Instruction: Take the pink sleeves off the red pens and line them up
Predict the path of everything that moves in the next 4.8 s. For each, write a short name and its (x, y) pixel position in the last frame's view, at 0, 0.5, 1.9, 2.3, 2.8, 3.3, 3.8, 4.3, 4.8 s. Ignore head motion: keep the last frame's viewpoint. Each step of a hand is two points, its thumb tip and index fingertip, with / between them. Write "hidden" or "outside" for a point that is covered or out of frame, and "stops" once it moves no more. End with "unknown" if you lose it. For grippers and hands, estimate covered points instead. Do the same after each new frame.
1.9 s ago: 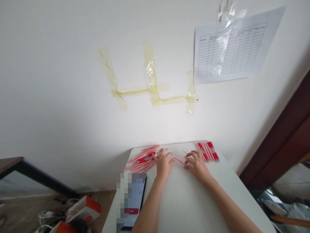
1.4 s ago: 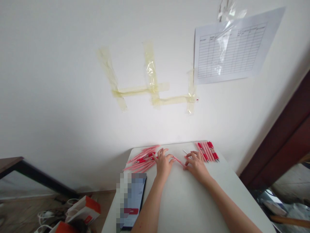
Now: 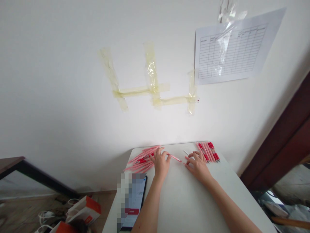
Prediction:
left hand: (170, 156)/(170, 156) (170, 156)/(170, 157) (173, 160)/(172, 161) (174, 159)/(172, 162) (179, 164)/(180, 162) (181, 167)/(183, 161) (181, 166)/(182, 161) stops

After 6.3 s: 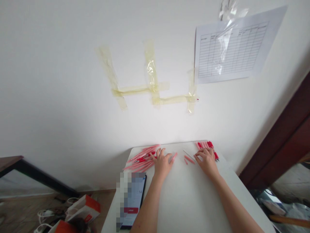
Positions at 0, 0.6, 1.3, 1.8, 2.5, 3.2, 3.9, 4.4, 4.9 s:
left hand: (173, 160)/(172, 156) (172, 160)/(171, 160) (173, 160)/(174, 153) (181, 163)/(183, 161) (179, 163)/(180, 162) (178, 162)/(179, 159) (178, 162)/(179, 160) (180, 163)/(180, 161) (181, 163)/(181, 162)
right hand: (195, 155)/(195, 156) (197, 156)/(197, 156) (196, 155)/(195, 155) (188, 161)/(189, 161) (187, 161)/(187, 162) (188, 160)/(187, 160) (188, 160)/(187, 159) stops

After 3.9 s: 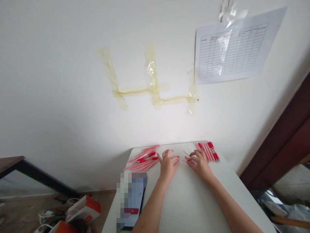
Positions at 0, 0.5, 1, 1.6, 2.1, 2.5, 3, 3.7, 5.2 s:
left hand: (178, 163)/(179, 160) (180, 163)/(181, 162) (181, 164)/(181, 163) (182, 164)/(182, 161) (171, 161)/(172, 157) (173, 160)/(174, 159) (176, 161)/(177, 159) stops

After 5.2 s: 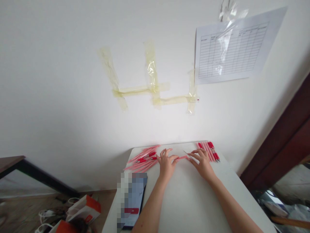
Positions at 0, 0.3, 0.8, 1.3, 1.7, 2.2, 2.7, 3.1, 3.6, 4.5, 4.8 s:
translucent pink pen sleeve: (182, 158) (183, 160) (188, 161) (188, 161) (188, 161) (187, 161) (184, 160) (177, 152) (178, 157) (179, 160) (179, 159)
left hand: (177, 160)/(179, 158) (179, 163)/(180, 159) (176, 160)/(177, 158) (176, 159)/(177, 158) (176, 159)/(178, 158) (186, 168)/(186, 164) (182, 166)/(183, 164) (176, 159)/(177, 157) (174, 161)/(173, 159) stops
right hand: (189, 159)/(188, 154) (189, 159)/(187, 157) (191, 157)/(190, 154) (191, 158)/(189, 155) (191, 157)/(190, 155) (190, 157)/(189, 155) (188, 159)/(186, 155) (190, 157)/(188, 152) (191, 157)/(189, 152) (195, 155)/(193, 151) (198, 154)/(196, 151)

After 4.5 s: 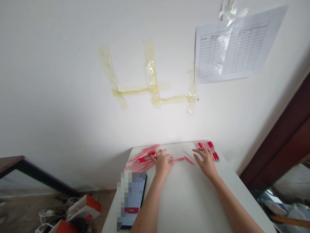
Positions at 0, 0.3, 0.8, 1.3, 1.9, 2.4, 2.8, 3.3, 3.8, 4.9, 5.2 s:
left hand: (173, 163)/(173, 159) (173, 163)/(173, 160) (180, 164)/(181, 158) (182, 165)/(184, 159) (183, 164)/(186, 158) (184, 154)/(186, 152) (185, 152)/(188, 152) (183, 150)/(186, 153) (177, 151)/(179, 153) (176, 155)/(178, 157) (175, 155)/(178, 157)
right hand: (194, 155)/(193, 150) (198, 154)/(196, 151) (197, 157)/(196, 157) (197, 156)/(196, 157) (198, 156)/(197, 157) (198, 156)/(197, 157) (198, 156)/(198, 157) (199, 155)/(198, 155) (198, 155)/(197, 155) (194, 155)/(194, 156) (195, 155)/(193, 156)

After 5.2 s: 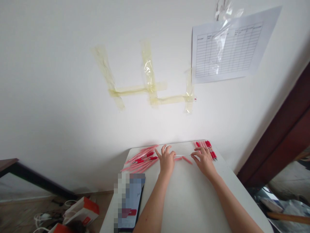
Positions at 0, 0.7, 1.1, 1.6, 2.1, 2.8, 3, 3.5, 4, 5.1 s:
thin white pen refill: (183, 155) (184, 156) (183, 156) (183, 157) (184, 153) (188, 153) stops
left hand: (173, 155)/(176, 157) (175, 157)/(178, 158) (174, 157)/(177, 157) (175, 157)/(178, 157) (178, 157)/(179, 149) (190, 164)/(190, 162) (189, 162)/(188, 157) (188, 163)/(190, 164) (194, 164)/(186, 161) (183, 161)/(181, 162)
right hand: (193, 155)/(192, 156) (191, 156)/(190, 156) (190, 157)/(189, 157) (189, 159)/(189, 159) (192, 156)/(191, 157) (195, 157)/(196, 159) (195, 156)/(196, 158) (198, 153)/(198, 154) (199, 153)/(198, 153) (199, 156)/(195, 154)

